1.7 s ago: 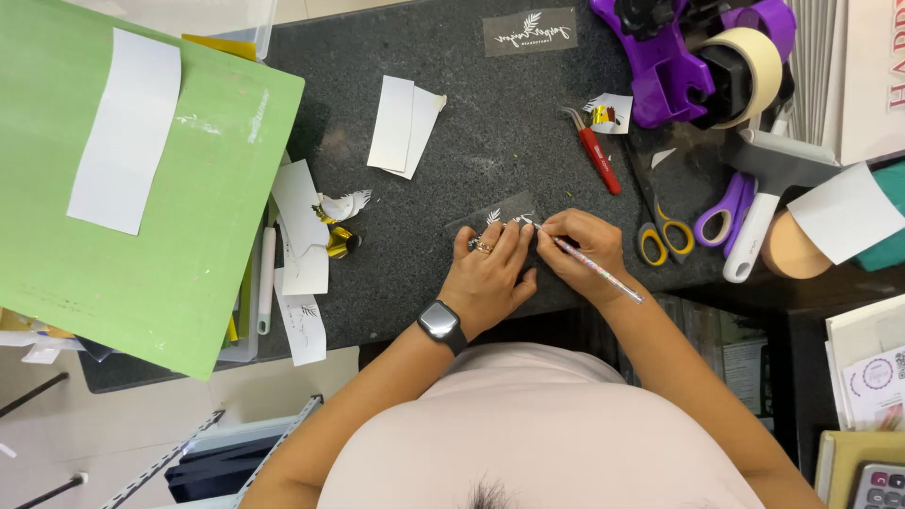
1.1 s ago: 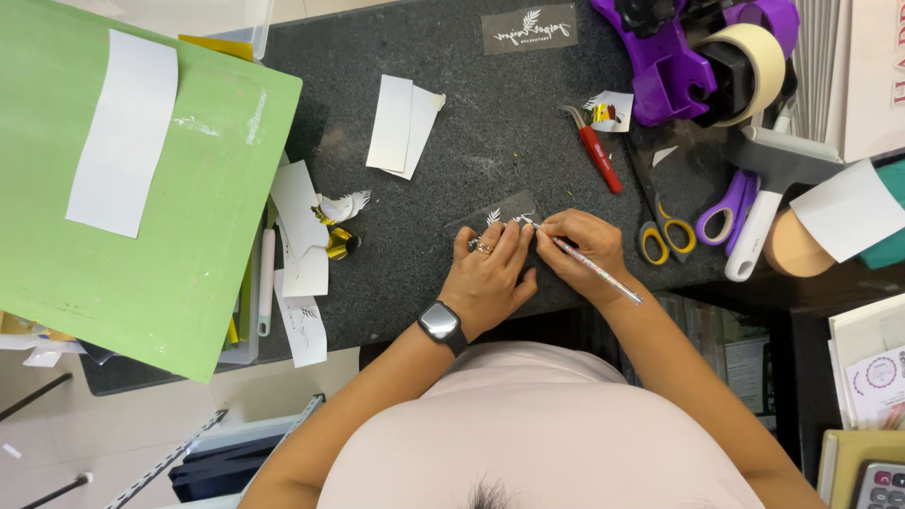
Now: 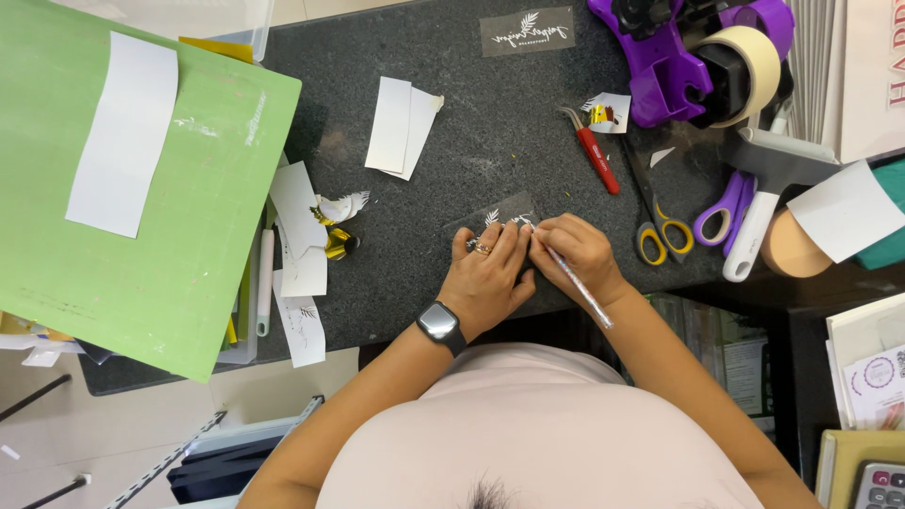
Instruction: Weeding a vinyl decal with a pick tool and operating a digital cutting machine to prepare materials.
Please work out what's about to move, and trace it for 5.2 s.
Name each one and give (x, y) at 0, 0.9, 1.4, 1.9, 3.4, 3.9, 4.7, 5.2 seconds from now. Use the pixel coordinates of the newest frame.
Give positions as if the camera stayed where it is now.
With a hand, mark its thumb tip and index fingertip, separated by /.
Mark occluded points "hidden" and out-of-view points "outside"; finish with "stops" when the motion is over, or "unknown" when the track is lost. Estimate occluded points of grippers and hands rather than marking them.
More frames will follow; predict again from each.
clear sheet with white vinyl lettering: (493, 221) (493, 220) (493, 221) (493, 221) (498, 209) (515, 220) stops
pink patterned weeding pen: (571, 276) (575, 276) (580, 273) (579, 272) (600, 232) (602, 250) (567, 279) (560, 281)
left hand: (529, 271)/(530, 228) (529, 271)/(528, 227) (529, 271)/(529, 227) (529, 272)/(529, 228) (512, 293)/(513, 257) (495, 302)/(495, 257) (507, 323)/(499, 261) (506, 323)/(499, 261)
right hand: (531, 233)/(534, 241) (532, 232)/(536, 242) (534, 231)/(539, 242) (534, 232)/(539, 244) (551, 208)/(542, 201) (554, 224)/(550, 215) (504, 258)/(514, 265) (504, 257)/(514, 268)

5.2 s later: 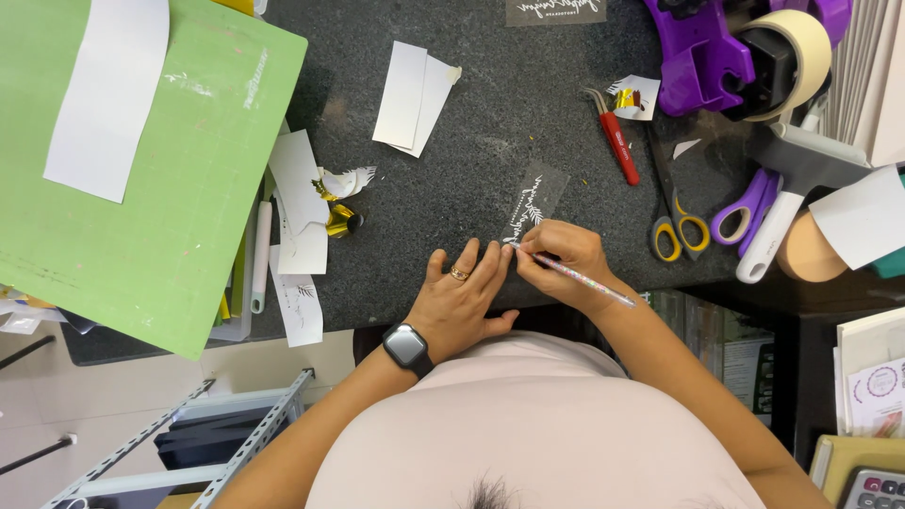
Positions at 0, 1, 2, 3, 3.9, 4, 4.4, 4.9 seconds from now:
clear sheet with white vinyl lettering: (532, 206) (532, 206) (531, 208) (529, 209) (511, 187) stops
pink patterned weeding pen: (574, 274) (566, 290) (564, 296) (577, 275) (581, 246) (589, 238) (598, 220) (593, 222)
left hand: (513, 314)/(510, 250) (512, 314)/(510, 252) (512, 313)/(510, 251) (513, 314)/(510, 250) (515, 282)/(517, 237) (513, 285)/(523, 236) (522, 290)/(523, 237) (529, 304)/(524, 236)
right hand: (516, 246)/(527, 257) (515, 252)/(526, 267) (516, 255)/(527, 269) (523, 246)/(529, 248) (541, 216)/(537, 208) (545, 209)/(544, 197) (535, 199)/(553, 215) (534, 201)/(551, 225)

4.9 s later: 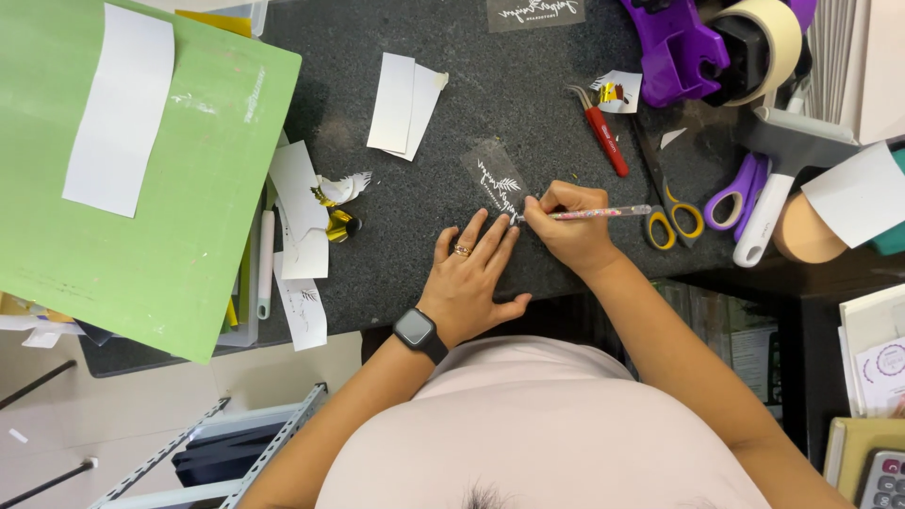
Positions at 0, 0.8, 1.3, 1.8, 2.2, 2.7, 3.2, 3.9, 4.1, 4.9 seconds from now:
clear sheet with white vinyl lettering: (499, 181) (498, 182) (498, 183) (498, 184) (499, 184) (473, 217) (500, 214) (502, 244) (503, 254) (517, 261)
pink patterned weeding pen: (584, 213) (574, 182) (574, 183) (573, 180) (571, 177) (595, 223) (616, 232) (618, 283) (623, 314) (616, 279)
left hand: (526, 297)/(517, 231) (529, 300)/(517, 232) (529, 300)/(517, 232) (529, 302)/(517, 232) (528, 301)/(518, 233) (527, 300)/(520, 234) (499, 247)/(500, 187) (487, 232)/(503, 206) (475, 242)/(497, 228) (487, 250)/(455, 209)
right hand: (526, 197)/(543, 219) (525, 194)/(541, 206) (529, 194)/(540, 206) (525, 195)/(538, 205) (523, 193)/(539, 204) (533, 206)/(543, 186) (564, 203)/(563, 195) (570, 252)/(565, 238) (580, 280)/(574, 267) (543, 266)/(557, 246)

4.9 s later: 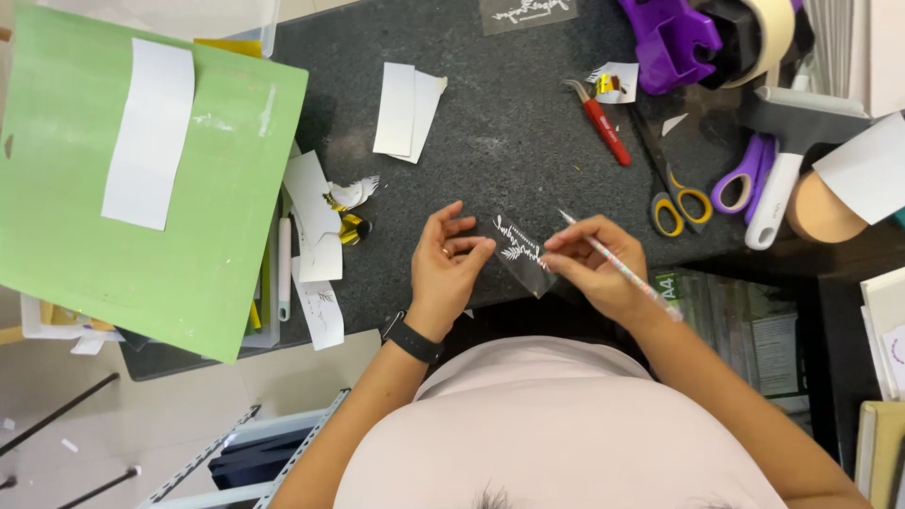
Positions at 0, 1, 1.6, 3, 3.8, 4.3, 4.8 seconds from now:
clear sheet with white vinyl lettering: (522, 253) (499, 251) stops
pink patterned weeding pen: (621, 266) (548, 252) (539, 254) (541, 249) stops
left hand: (491, 244)/(459, 206) (475, 233)/(473, 227) (475, 233)/(473, 228) (476, 234)/(482, 232) (476, 234)/(482, 231) (475, 233)/(480, 231) (473, 232)/(477, 221)
right hand: (547, 257)/(560, 236) (492, 229)/(501, 230) stops

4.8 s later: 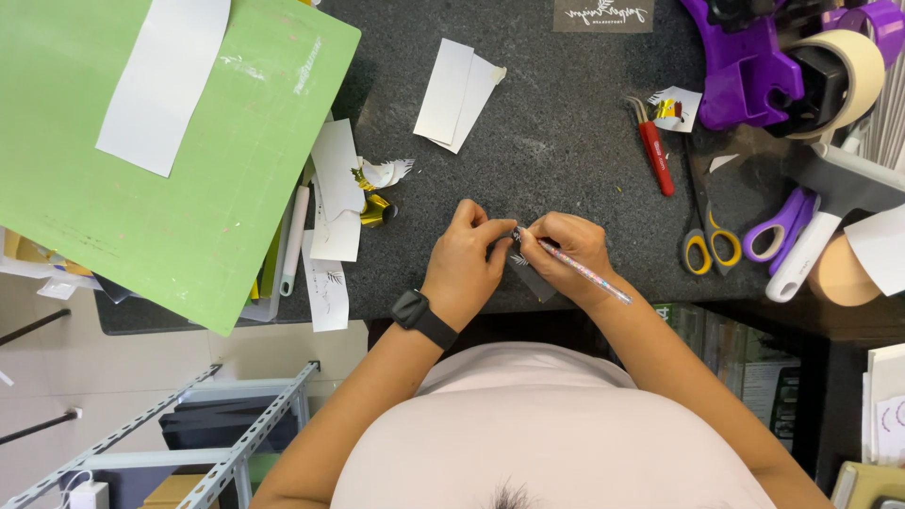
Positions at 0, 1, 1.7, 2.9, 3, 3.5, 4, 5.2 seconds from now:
clear sheet with white vinyl lettering: (523, 263) (528, 270) (528, 266) (520, 251) (518, 250) (506, 233) stops
pink patterned weeding pen: (574, 264) (583, 205) (592, 247) (604, 230) (612, 232) (627, 226) (664, 202) (631, 216)
left hand: (505, 237)/(511, 226) (504, 227)/(501, 209) (354, 194)/(365, 177) (516, 270)/(504, 244) (516, 270)/(503, 242) (483, 249)/(508, 216) (482, 245)/(484, 226) (460, 243)/(485, 229)
right hand: (523, 231)/(533, 245) (516, 202)/(523, 201) (536, 220)/(529, 215) (548, 201)/(553, 190) (557, 199)/(561, 192) (579, 189)/(572, 170) (652, 158)/(606, 148) (588, 180)/(587, 168)

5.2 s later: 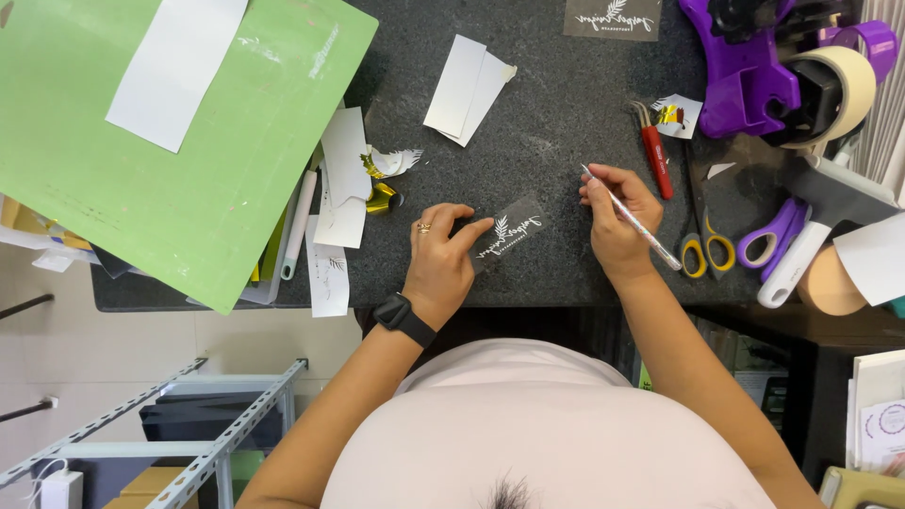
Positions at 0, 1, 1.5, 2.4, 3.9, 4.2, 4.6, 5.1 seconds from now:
pink patterned weeding pen: (631, 218) (560, 283) (554, 283) (550, 285) (552, 287) (551, 286) (551, 282) (592, 243)
left hand: (463, 236)/(489, 223) (479, 259)/(477, 243) (477, 260)/(476, 244) (477, 259)/(477, 244) (476, 260)/(478, 242) (477, 261)/(479, 243) (476, 259)/(478, 242) (481, 259)/(482, 256)
right hand: (591, 181)/(590, 169) (505, 260)/(513, 266) (499, 260)/(511, 270) (498, 263)/(507, 268) (498, 264)/(505, 269) (498, 264)/(506, 267) (498, 263)/(505, 266) (533, 230)/(538, 224)

